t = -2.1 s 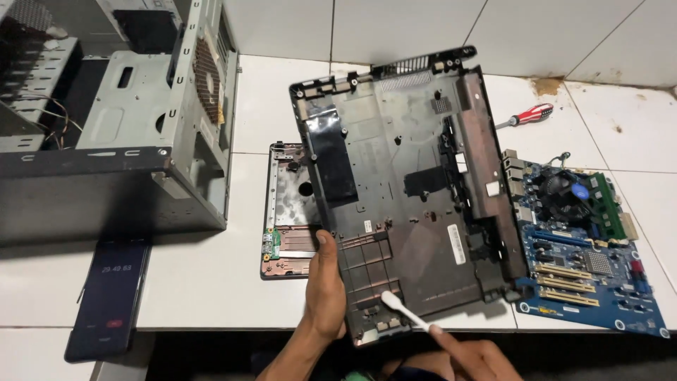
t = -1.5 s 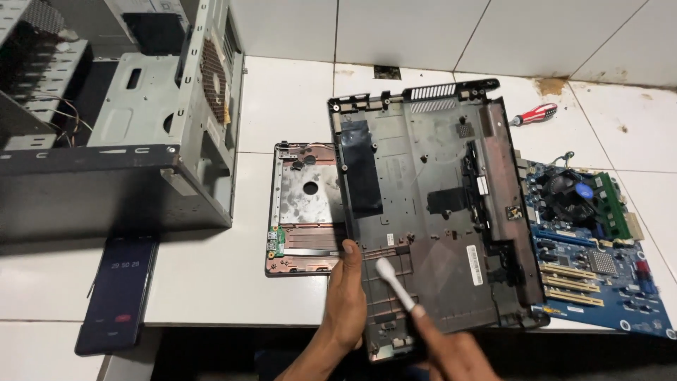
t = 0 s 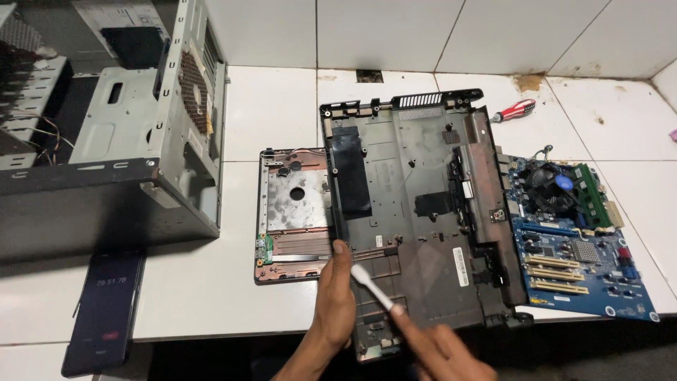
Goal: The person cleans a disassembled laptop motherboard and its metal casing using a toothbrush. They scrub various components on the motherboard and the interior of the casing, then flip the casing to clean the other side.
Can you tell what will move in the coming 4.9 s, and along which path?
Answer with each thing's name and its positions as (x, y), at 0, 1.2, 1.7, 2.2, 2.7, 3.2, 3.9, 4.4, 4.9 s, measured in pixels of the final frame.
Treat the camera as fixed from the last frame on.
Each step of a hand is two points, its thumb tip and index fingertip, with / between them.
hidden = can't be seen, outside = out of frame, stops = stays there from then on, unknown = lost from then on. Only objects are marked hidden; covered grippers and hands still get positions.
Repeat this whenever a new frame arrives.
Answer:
black laptop bottom casing: (421, 220) (426, 220) (357, 209) (373, 205) (372, 206) (386, 205) (413, 214) stops
white and purple toothbrush: (383, 298) (592, 304) (521, 269) (457, 284) (457, 306) (455, 314) (452, 312) (416, 323) (396, 323)
left hand: (340, 243)/(349, 275) (230, 244)/(311, 218) (255, 237)/(262, 258) (275, 232)/(291, 234) (276, 242)/(282, 264) (288, 239)/(289, 268) (307, 239)/(301, 272) (316, 240)/(308, 273) (317, 240)/(313, 270)
right hand: (406, 359)/(393, 308) (524, 315)/(551, 320) (529, 303)/(527, 275) (482, 325)/(470, 295) (486, 367)/(477, 310) (482, 365)/(465, 326) (493, 335)/(467, 309) (436, 343)/(414, 325) (424, 343)/(405, 320)

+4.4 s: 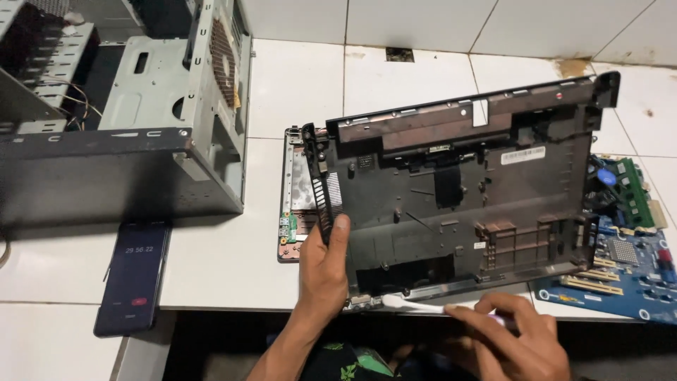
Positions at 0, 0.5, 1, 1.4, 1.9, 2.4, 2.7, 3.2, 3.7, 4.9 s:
black laptop bottom casing: (453, 197) (449, 196) (484, 221) (472, 222) (457, 210) (421, 192) (418, 197) (389, 189) (463, 192) (433, 150)
white and purple toothbrush: (442, 310) (421, 308) (426, 211) (375, 248) (364, 274) (446, 290) (475, 298) (508, 282) (506, 302) (543, 226)
left hand: (345, 220)/(335, 253) (346, 220)/(340, 250) (347, 232)/(346, 222) (334, 219)/(352, 206) (329, 219)/(352, 218) (292, 209)/(301, 191) (291, 210)/(310, 204) (273, 201)/(274, 205) (315, 240)/(343, 211) (342, 225)/(343, 198)
right hand: (461, 331)/(440, 311) (448, 330)/(431, 306) (457, 252)/(451, 225) (400, 290)/(390, 262) (372, 331)/(378, 327) (456, 350)/(455, 300) (521, 320)/(492, 300) (535, 309)/(533, 285) (462, 301)/(464, 301) (557, 263)/(565, 226)

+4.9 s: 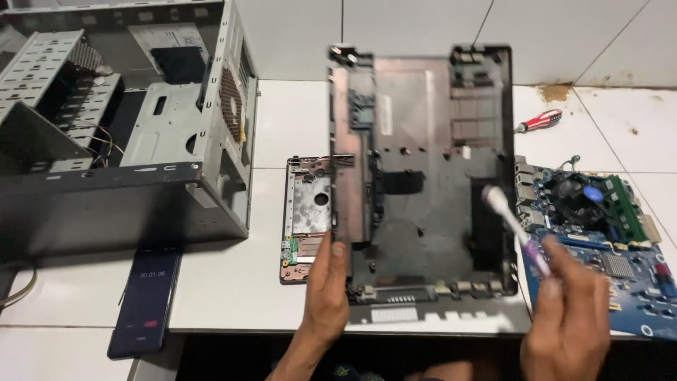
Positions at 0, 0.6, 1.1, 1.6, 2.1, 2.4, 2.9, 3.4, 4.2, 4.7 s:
black laptop bottom casing: (421, 175) (428, 164) (420, 167) (420, 168) (425, 171) (428, 166) (468, 225) (440, 241) (399, 175) (426, 172)
white and purple toothbrush: (527, 242) (441, 306) (437, 306) (479, 298) (470, 296) (558, 306) (638, 355) (599, 286) (446, 306) (408, 324)
left hand: (339, 245)/(342, 220) (343, 245)/(348, 222) (337, 247)/(346, 223) (335, 249)/(319, 231) (343, 247)/(343, 221) (345, 251)/(333, 224) (308, 257)/(330, 212) (313, 248)/(334, 238) (303, 238)/(292, 237) (320, 237)/(309, 236)
right hand: (542, 276)/(547, 242) (493, 330)/(463, 304) (492, 327)/(466, 303) (512, 329)/(484, 299) (490, 338)/(473, 304) (551, 326)/(551, 304) (544, 320)/(549, 308) (569, 279)/(594, 250) (459, 360)/(462, 313) (438, 371)/(432, 330)

